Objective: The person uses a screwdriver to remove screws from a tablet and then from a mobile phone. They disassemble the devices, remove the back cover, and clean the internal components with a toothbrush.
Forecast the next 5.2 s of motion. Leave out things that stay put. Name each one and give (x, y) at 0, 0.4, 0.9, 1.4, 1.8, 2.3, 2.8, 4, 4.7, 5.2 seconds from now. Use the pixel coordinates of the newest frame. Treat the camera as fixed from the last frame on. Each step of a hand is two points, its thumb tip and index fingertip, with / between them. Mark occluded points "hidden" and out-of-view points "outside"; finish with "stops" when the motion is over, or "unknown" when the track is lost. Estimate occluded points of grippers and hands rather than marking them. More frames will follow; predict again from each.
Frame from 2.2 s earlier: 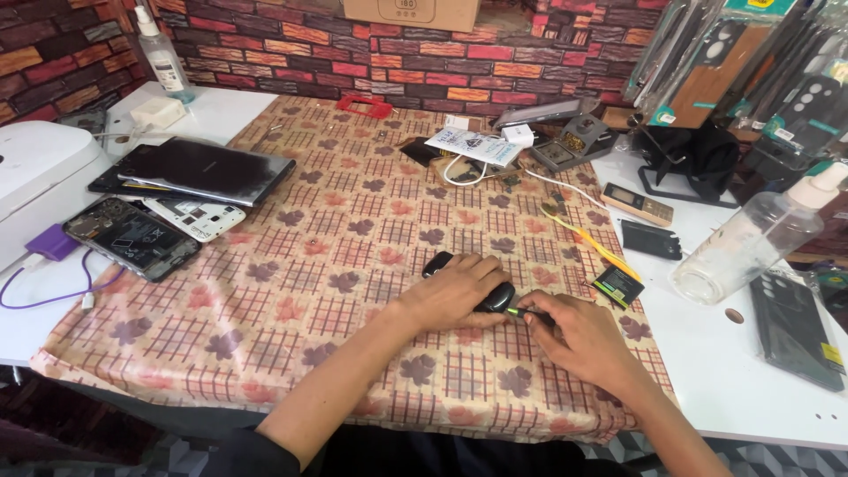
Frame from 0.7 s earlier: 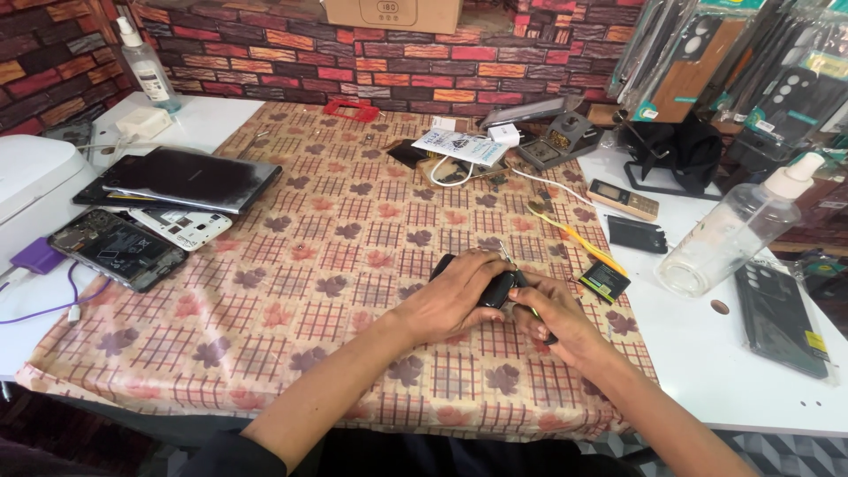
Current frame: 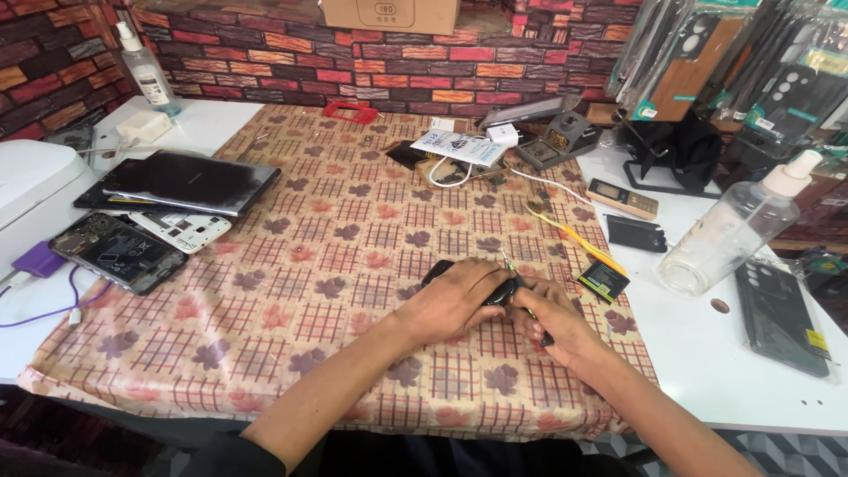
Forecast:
black and green screwdriver: (530, 306) (533, 309) (527, 288) (522, 301) (498, 319) (478, 315) hidden (529, 284) (555, 275) (563, 270)
phone body with green circuit board: (477, 285) (486, 286) (474, 298) (475, 312) (472, 322) (465, 324) (471, 325) (474, 333) (477, 338) (483, 351)
black phone back cover: (473, 281) (474, 277) (422, 225) (383, 304) stops
red phone battery: hidden hidden (483, 298) (484, 313) (475, 323) (467, 323) (468, 320) (511, 284) (498, 277) (498, 277)
left hand: (504, 317)/(506, 273) (502, 299)/(505, 267) (405, 206)/(425, 192) (442, 267)/(438, 260) (453, 332)/(477, 302) (447, 342)/(473, 309) (455, 341)/(473, 304) (453, 357)/(488, 252) (471, 355)/(474, 320) (502, 359)/(495, 338)
right hand: (512, 296)/(515, 300) (512, 293)/(514, 302) (514, 299)/(499, 285) (515, 323)/(508, 308) (500, 338)/(487, 310) (511, 342)/(484, 319) (506, 315)/(495, 295) (542, 276)/(545, 280) (569, 285)/(567, 267) (573, 272)/(570, 257)

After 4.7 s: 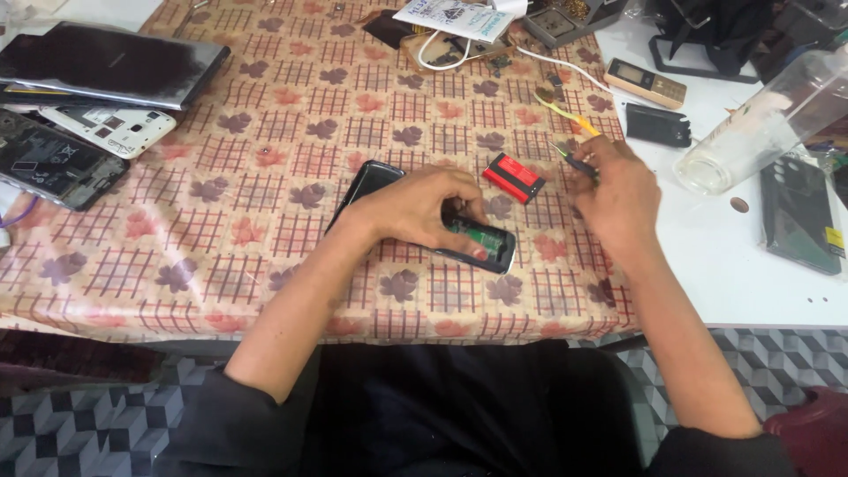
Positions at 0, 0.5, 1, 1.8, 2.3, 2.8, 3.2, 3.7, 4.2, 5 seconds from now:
black and green screwdriver: (580, 164) (590, 157) (588, 173) (555, 175) stops
phone body with green circuit board: (476, 242) (483, 256) (479, 242) (480, 220) (477, 218) (483, 196) (484, 222) (475, 212) (466, 204) (482, 221)
black inner phone frame: hidden hidden hidden (480, 217) (477, 206) (484, 185) (483, 216) (472, 208) (466, 200) (499, 164)
left hand: (470, 261)/(473, 223) (505, 265)/(496, 242) (476, 271)/(477, 204) (471, 251)/(476, 196) (468, 243)/(483, 189) (442, 198)/(456, 155) (434, 223)/(459, 173) (429, 223)/(462, 160) (429, 225)/(463, 170) (428, 232)/(461, 185)
right hand: (584, 179)/(584, 157) (589, 163)/(588, 146) (558, 174)/(554, 164) (514, 253)/(511, 222) (505, 221)/(510, 198) (525, 193)/(525, 182) (486, 255)/(482, 199) (469, 238)/(455, 181) (497, 237)/(464, 212) (515, 168)/(498, 133)

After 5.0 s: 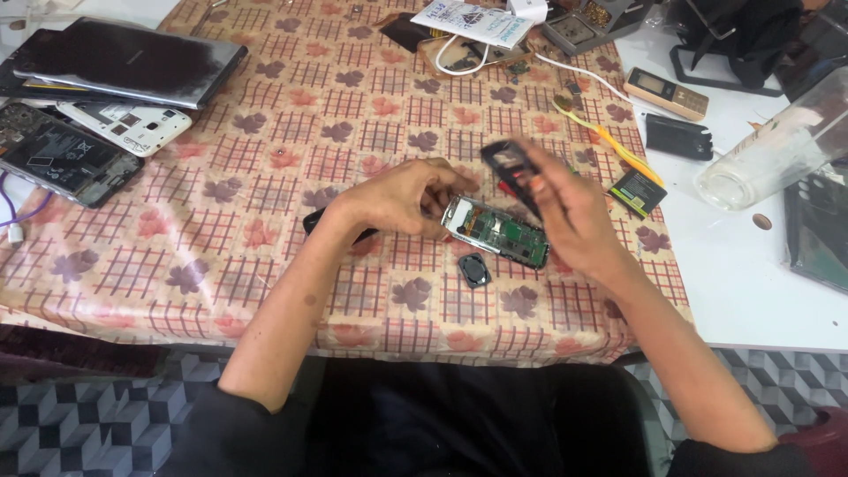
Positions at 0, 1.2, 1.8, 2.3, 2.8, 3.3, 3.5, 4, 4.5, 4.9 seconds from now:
phone body with green circuit board: (496, 232) (480, 236) (489, 230) (481, 218) (486, 230) (482, 249) (488, 246) stops
black inner phone frame: (518, 176) (540, 172) (540, 172) (551, 174) (555, 187) stops
small round phone speaker: (473, 270) (465, 278) (530, 189) (526, 210) stops
yellow-orange toothbrush: (610, 139) (610, 139) (610, 139) (610, 139) (610, 133) (628, 105) (587, 127) (541, 183) (547, 193) (550, 211)
left hand: (440, 241)/(476, 194) (465, 199)/(467, 187) (457, 243)/(482, 201) (446, 236)/(475, 193) (453, 245)/(478, 207) (445, 262)/(481, 231) (447, 241)/(487, 217) (457, 218)/(469, 207) (455, 221)/(466, 210) (459, 207)/(465, 198)
right hand: (532, 179)/(515, 142) (494, 314)/(471, 280) (533, 189)/(527, 172) (584, 208)/(603, 194) (661, 142)/(657, 116) (637, 148)/(642, 114) (610, 150)/(586, 142) (565, 196)/(551, 172) (574, 199)/(555, 179) (567, 208)/(552, 195)

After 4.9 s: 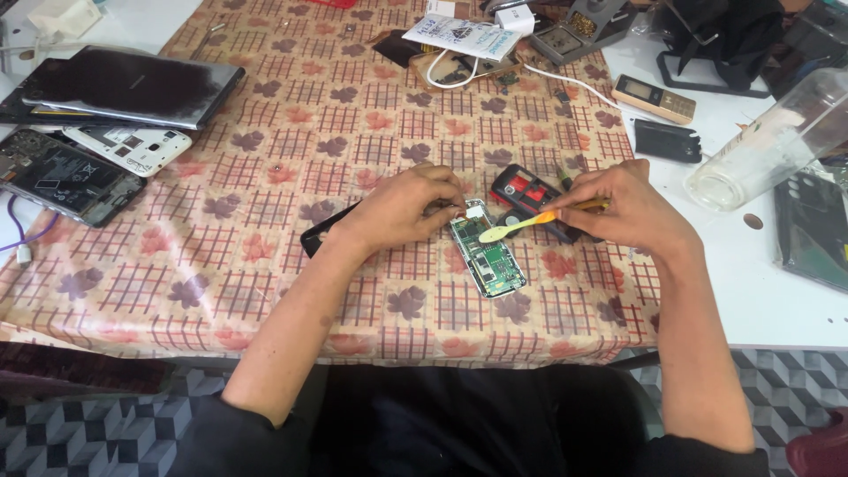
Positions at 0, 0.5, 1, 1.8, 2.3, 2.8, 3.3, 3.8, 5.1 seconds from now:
yellow-orange toothbrush: (541, 219) (537, 209) (546, 213) (522, 205) (522, 203) (518, 202) (518, 224) (533, 238) (527, 201)
left hand: (455, 217)/(460, 209) (461, 223)/(472, 206) (458, 238)/(464, 220) (458, 238)/(467, 185) (459, 240)/(474, 198) (452, 237)/(487, 209) (436, 222)/(484, 215) (451, 231)/(483, 217) (445, 221)/(479, 211)
right hand: (559, 216)/(545, 203) (559, 209)/(545, 195) (563, 211)/(552, 198) (547, 209)/(534, 198) (544, 207)/(532, 194) (539, 211)/(526, 194) (538, 223)/(523, 210) (545, 232)/(532, 223) (547, 210)/(532, 197)

